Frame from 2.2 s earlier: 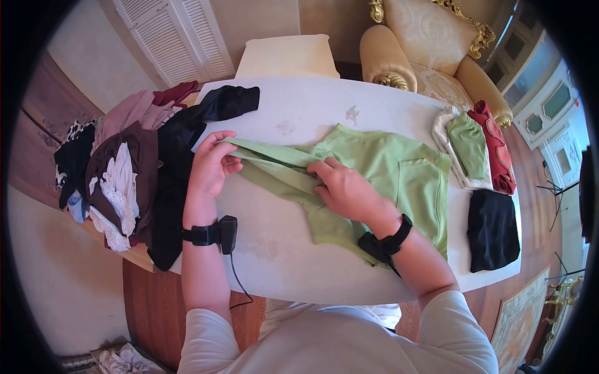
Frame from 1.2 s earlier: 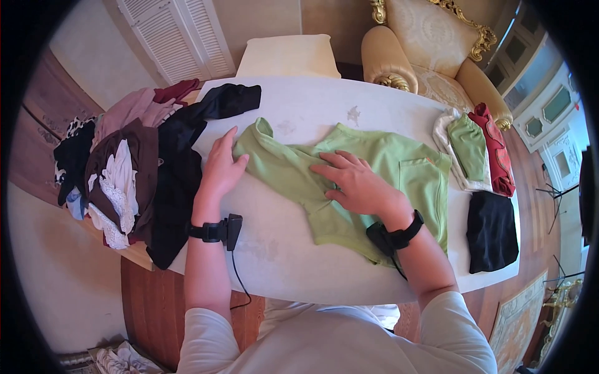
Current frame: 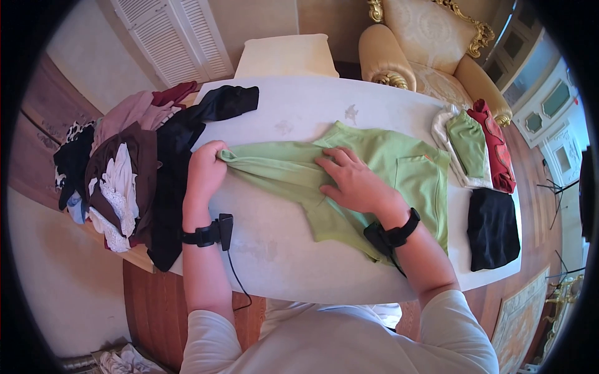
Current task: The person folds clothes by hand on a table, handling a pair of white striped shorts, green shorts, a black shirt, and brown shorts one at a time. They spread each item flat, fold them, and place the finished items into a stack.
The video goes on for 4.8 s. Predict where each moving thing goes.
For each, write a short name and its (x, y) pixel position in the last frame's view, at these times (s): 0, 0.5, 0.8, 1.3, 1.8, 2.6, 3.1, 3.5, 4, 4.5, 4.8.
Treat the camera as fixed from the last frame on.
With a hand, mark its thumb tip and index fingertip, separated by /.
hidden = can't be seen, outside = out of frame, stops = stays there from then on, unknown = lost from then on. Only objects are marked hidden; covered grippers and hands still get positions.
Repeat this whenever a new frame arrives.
light green sleeveless hooded top: (358, 183) (359, 185) (358, 185) (358, 187) (359, 184) (359, 184) (360, 185) (346, 180) (345, 175) (335, 172) (334, 176)
left hand: (221, 157)/(226, 152) (242, 155)/(233, 154) (243, 156)/(225, 153) (246, 156)/(232, 156) (243, 159)/(238, 152) (238, 149)/(227, 157) (234, 145)/(233, 147) (218, 141)/(215, 136) (213, 141)/(210, 135) (211, 139)/(214, 133) (213, 137)/(215, 132)
right hand: (326, 188)/(320, 158) (332, 198)/(322, 155) (332, 204)/(311, 174) (337, 209)/(313, 177) (331, 190)/(332, 152) (334, 195)/(334, 150) (338, 187)/(336, 147) (377, 172)/(379, 137) (386, 163)/(393, 129) (383, 164)/(390, 134) (385, 154)/(390, 125)

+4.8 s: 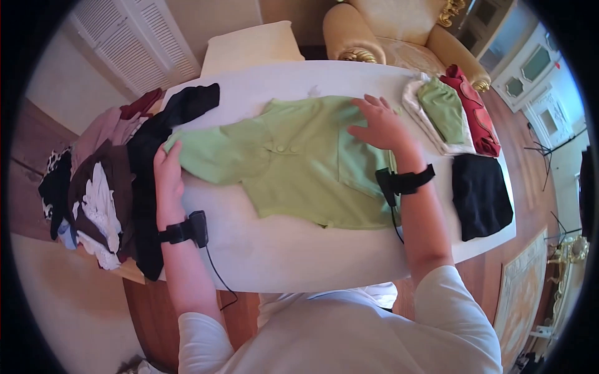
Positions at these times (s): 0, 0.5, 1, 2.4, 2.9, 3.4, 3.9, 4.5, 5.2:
light green sleeveless hooded top: (304, 161) (300, 160) (314, 159) (322, 161) stops
left hand: (178, 141)/(180, 136) (201, 133)/(203, 118) (242, 149)/(265, 130) (260, 173)/(262, 147) (258, 178)/(263, 155) (260, 181)/(264, 157) (257, 182)/(259, 155) (259, 184)/(261, 173) (257, 214)/(258, 201)
right hand: (353, 131)/(355, 100) (309, 141)/(306, 111) (261, 160)/(289, 112) (343, 144)/(346, 128) (344, 159)/(342, 145) (273, 159)/(270, 126) (300, 189)/(300, 135) (380, 219)/(372, 182) (394, 216)/(391, 206)

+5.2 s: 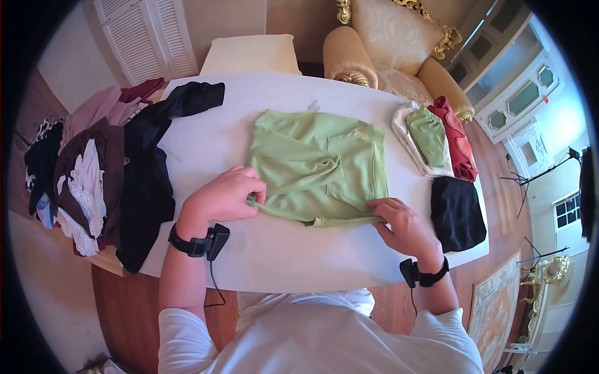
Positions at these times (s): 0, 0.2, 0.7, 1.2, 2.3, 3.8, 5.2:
light green sleeveless hooded top: (316, 168) (314, 173) (312, 184) (312, 187) (285, 185) (278, 181) (284, 178)
left hand: (252, 213)/(255, 200) (247, 214)/(247, 204) (258, 211)/(248, 205) (258, 175)/(238, 172) (265, 173)/(247, 182) (252, 164)/(239, 180) (257, 174)/(247, 175)
right hand: (380, 224)/(378, 215) (382, 231)/(379, 222) (375, 236)/(380, 219) (369, 203)/(384, 180) (313, 139)/(311, 124) (318, 138)/(321, 135) (284, 149)/(296, 117)

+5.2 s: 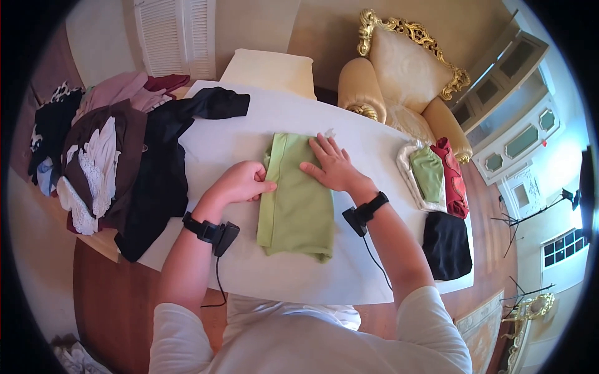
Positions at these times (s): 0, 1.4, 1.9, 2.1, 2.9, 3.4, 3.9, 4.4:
light green sleeveless hooded top: (298, 194) (302, 202) (301, 198) (304, 199) (308, 198) (302, 199) (314, 179) (330, 175)
left hand: (274, 187)/(264, 186) (310, 162)/(313, 139) (303, 164)/(304, 140) (304, 163)/(306, 138) (276, 265)/(272, 188) (273, 187)/(251, 183) (297, 157)/(300, 158) (310, 153)/(307, 144)
right hand: (301, 168)/(314, 141) (296, 229)/(304, 184) (300, 266)/(294, 222) (310, 258)/(298, 223) (332, 242)/(320, 192) (330, 197)/(333, 172) (346, 172)/(349, 159) (355, 168)/(363, 151)

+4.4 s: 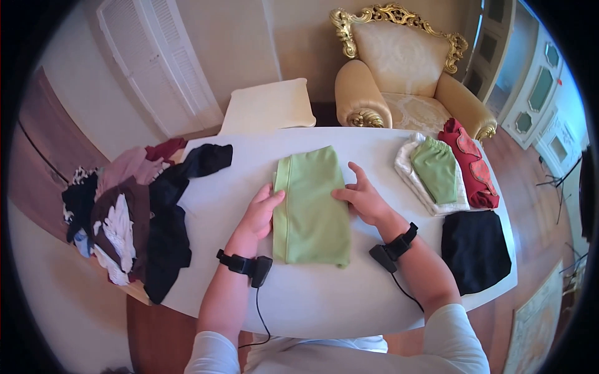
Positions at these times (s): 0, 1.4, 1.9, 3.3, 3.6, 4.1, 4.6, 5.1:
light green sleeveless hooded top: (312, 207) (321, 182) (324, 188) (317, 245) (315, 236) (315, 236) (317, 238) (315, 231)
left hand: (284, 191)/(285, 180) (281, 180)/(278, 161) (290, 165)/(295, 154) (311, 237)/(320, 211) (302, 222)/(299, 203) (302, 209)/(287, 205) (303, 219)/(295, 212) (306, 208)/(300, 192)
right hand: (335, 193)/(349, 169) (356, 183)/(355, 154) (355, 165)/(364, 155) (329, 231)/(325, 220) (337, 215)/(339, 204) (344, 212)/(349, 205) stops

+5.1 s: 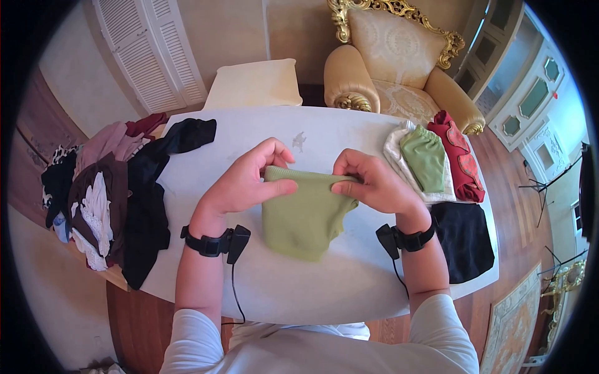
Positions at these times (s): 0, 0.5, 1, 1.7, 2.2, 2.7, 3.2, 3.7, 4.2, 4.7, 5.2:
light green sleeveless hooded top: (304, 211) (303, 211) (319, 215) (332, 198) (335, 184) (330, 168) (323, 182) (325, 191) (334, 191) (330, 169) (320, 166)
left hand: (296, 186)/(289, 168) (295, 181)/(290, 171) (323, 192)/(315, 165) (323, 210)/(322, 189) (310, 197)/(312, 174) (305, 169)/(310, 142) (299, 180)/(309, 148) (302, 190)/(317, 156) (304, 180)/(307, 163) (289, 141)/(308, 134) (296, 154)/(299, 131)
right hand: (336, 191)/(340, 181) (343, 200)/(337, 184) (332, 197)/(331, 186) (338, 170)/(340, 171) (356, 147)/(351, 145) (367, 130)/(358, 126) (363, 160)/(349, 162) (351, 188)/(344, 183) (348, 183)/(340, 170) (350, 153)/(337, 140) (342, 184)/(336, 134)

